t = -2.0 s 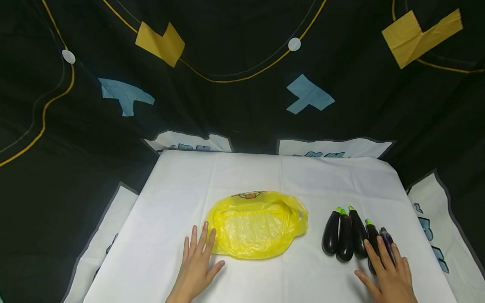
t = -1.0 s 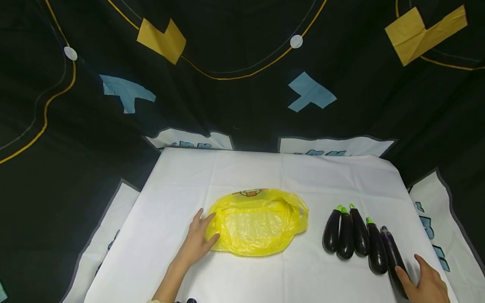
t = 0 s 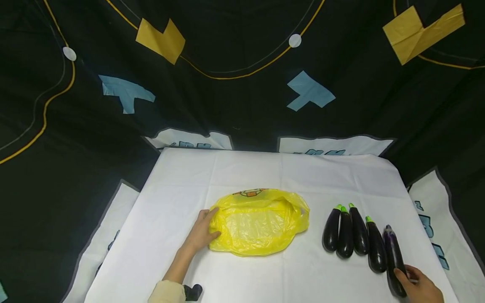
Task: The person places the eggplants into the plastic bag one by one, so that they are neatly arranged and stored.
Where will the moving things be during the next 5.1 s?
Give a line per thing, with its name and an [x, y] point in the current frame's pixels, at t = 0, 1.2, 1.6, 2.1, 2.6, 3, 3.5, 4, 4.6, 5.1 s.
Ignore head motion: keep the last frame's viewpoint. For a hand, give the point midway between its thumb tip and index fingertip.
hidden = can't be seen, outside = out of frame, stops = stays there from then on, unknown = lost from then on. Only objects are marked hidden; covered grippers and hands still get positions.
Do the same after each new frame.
long eggplant with purple stem: [394, 261] [395, 257] [376, 246] [359, 241] [346, 240] [328, 236] [308, 234] [292, 231] [279, 227] [267, 225]
right hand: [393, 268] [395, 264] [376, 250] [359, 245] [345, 244] [327, 242] [305, 239] [291, 237] [278, 232] [265, 230]

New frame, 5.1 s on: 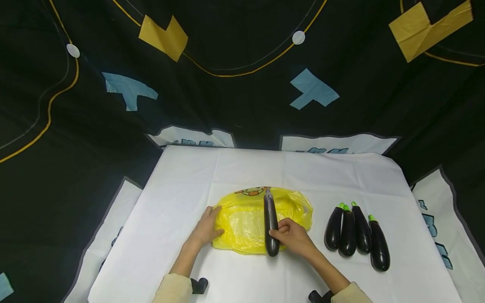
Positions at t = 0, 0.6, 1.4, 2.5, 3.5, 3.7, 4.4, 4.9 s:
long eggplant with purple stem: [271, 223] [252, 225] [240, 224] [232, 225] stops
right hand: [267, 229] [250, 230] [237, 229] [228, 230] [232, 227] [234, 226] [246, 221] [256, 220]

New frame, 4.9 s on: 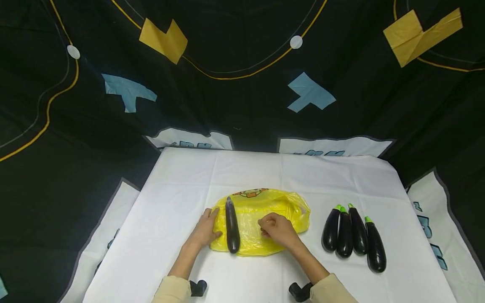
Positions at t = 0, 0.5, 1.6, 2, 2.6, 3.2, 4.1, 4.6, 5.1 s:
right hand: [254, 221] [282, 217] [378, 239] [374, 247] [373, 248] [373, 248] [374, 247] stops

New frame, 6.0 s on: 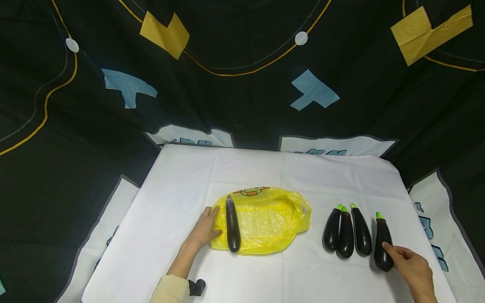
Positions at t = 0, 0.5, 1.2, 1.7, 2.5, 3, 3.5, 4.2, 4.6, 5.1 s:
dark eggplant with green stem: [383, 242] [370, 235] [340, 229] [312, 222] [284, 221] [269, 219] [255, 217] [248, 220] [244, 220] [244, 221]
right hand: [382, 245] [369, 237] [338, 230] [308, 223] [280, 223] [266, 221] [251, 220] [244, 222] [241, 222] [240, 224]

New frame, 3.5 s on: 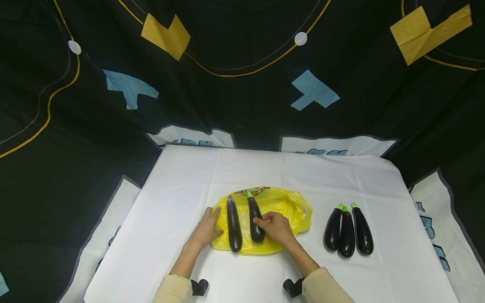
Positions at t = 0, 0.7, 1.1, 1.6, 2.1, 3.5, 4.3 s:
dark eggplant with green stem: [255, 217] [248, 220] [245, 220] stops
right hand: [252, 220] [245, 222] [242, 222] [241, 224] [240, 224] [247, 221] [271, 219]

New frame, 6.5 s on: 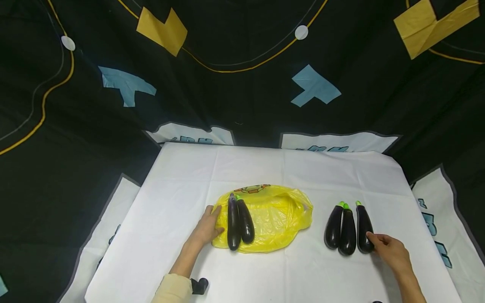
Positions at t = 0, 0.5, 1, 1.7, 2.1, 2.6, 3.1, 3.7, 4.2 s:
dark eggplant with green stem: [365, 228] [365, 228] [367, 228] [367, 224] [361, 220] [343, 218] [326, 212] [299, 207] [279, 209]
right hand: [364, 234] [365, 234] [368, 234] [367, 231] [360, 228] [342, 225] [324, 218] [298, 214] [279, 216]

